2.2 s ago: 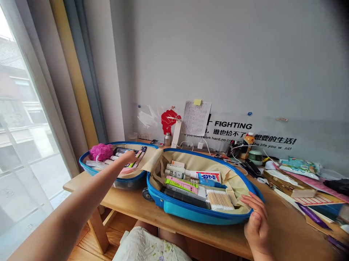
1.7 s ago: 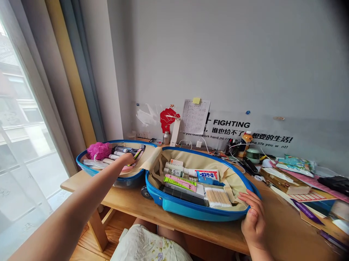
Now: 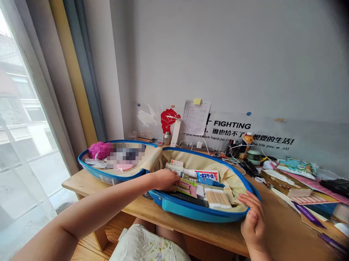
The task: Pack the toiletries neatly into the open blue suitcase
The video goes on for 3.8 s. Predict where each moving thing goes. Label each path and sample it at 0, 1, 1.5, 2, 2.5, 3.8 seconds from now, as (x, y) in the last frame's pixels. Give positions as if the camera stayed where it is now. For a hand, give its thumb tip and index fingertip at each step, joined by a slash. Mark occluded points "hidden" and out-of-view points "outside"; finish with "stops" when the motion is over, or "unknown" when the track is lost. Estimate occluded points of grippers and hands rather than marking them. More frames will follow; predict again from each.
pink oval soap box: (124, 167) (126, 164) (152, 151) (178, 185) stops
left hand: (173, 191)/(177, 187) (120, 166)/(127, 162) (144, 151)/(149, 147) (175, 191)/(179, 186) (179, 195)/(183, 175) (113, 157)/(117, 155)

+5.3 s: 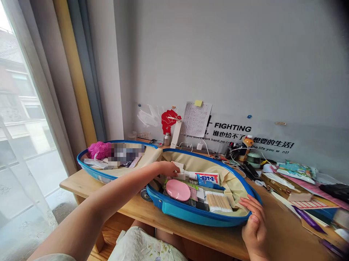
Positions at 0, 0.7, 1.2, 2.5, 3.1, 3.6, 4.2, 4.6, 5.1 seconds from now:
small white tube: (115, 159) (115, 159) (114, 161) (181, 171) (177, 171) stops
left hand: (176, 176)/(177, 175) (157, 143)/(159, 146) (114, 165)/(118, 162) (179, 172)/(181, 169) (177, 169)/(177, 173) (150, 143)/(154, 141) (117, 153)/(127, 149) (120, 153)/(128, 150) (125, 152)/(130, 150)

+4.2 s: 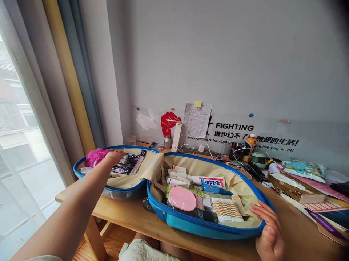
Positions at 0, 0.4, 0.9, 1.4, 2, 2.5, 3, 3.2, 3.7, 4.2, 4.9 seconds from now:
small white bottle: (121, 154) (122, 154) (124, 154) (136, 144) (183, 173) (181, 172) (176, 174) stops
small white bottle: (122, 161) (122, 161) (122, 161) (122, 161) (122, 161) (122, 161) (122, 161) (121, 161) (117, 160) (175, 156) (180, 169)
left hand: (116, 160)/(126, 154) (120, 159)/(127, 156) (125, 158)/(130, 156) (136, 146)/(138, 141) (180, 172)/(184, 171) (178, 170)/(181, 170) (150, 148)/(155, 147) (121, 161)/(128, 155) (119, 163)/(122, 159) (172, 158)/(176, 152) (174, 168)/(180, 167)

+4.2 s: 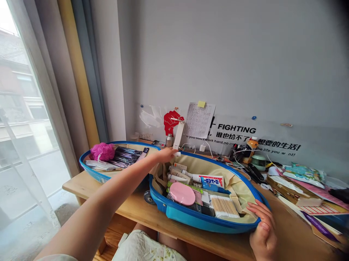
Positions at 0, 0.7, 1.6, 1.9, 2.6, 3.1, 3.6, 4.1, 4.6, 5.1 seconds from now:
small white bottle: (176, 154) (181, 167) stops
magenta bath pouf: (103, 152) (103, 152) (103, 152) (103, 152) (103, 152) (107, 151) (105, 151) (184, 154) (224, 179) (228, 183)
left hand: (173, 156)/(177, 151) (175, 165)/(181, 165) (181, 163)/(186, 162) (162, 166)/(168, 164) (109, 174)/(109, 163) (108, 155)/(103, 143) (97, 150)/(97, 149) (173, 151)/(172, 149) (216, 176)/(216, 172) (221, 192)/(225, 176)

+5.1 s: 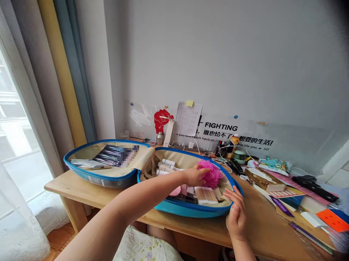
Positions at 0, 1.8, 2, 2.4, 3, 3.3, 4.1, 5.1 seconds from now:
white plastic packet: (87, 164) (90, 155) (108, 141) (176, 154) (187, 171) stops
dark toothbrush multipack: (116, 155) (116, 155) (116, 155) (116, 155) (116, 155) (116, 155) (114, 154) (120, 149)
left hand: (204, 183)/(208, 169) (98, 150)/(92, 151) (106, 140)/(103, 144) (165, 155)/(169, 155) (177, 173)/(187, 169) (181, 175)/(187, 172) (127, 157)/(130, 149) (112, 154)/(121, 148)

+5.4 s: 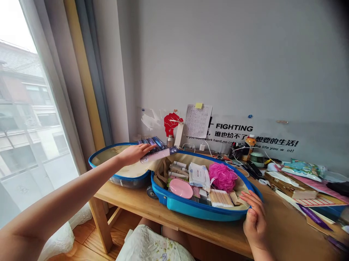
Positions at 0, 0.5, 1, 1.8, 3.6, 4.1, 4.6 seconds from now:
dark toothbrush multipack: (155, 149) (182, 175) (182, 176) (181, 178) (219, 184) (222, 184) (217, 158)
left hand: (141, 153)/(155, 146) (170, 170)/(180, 172) unknown
right hand: (252, 211)/(238, 197) (251, 211)/(238, 197) (251, 210)/(238, 198) (252, 211)/(239, 198) (228, 182)/(232, 183) (230, 178)/(237, 182) (232, 150)/(230, 147)

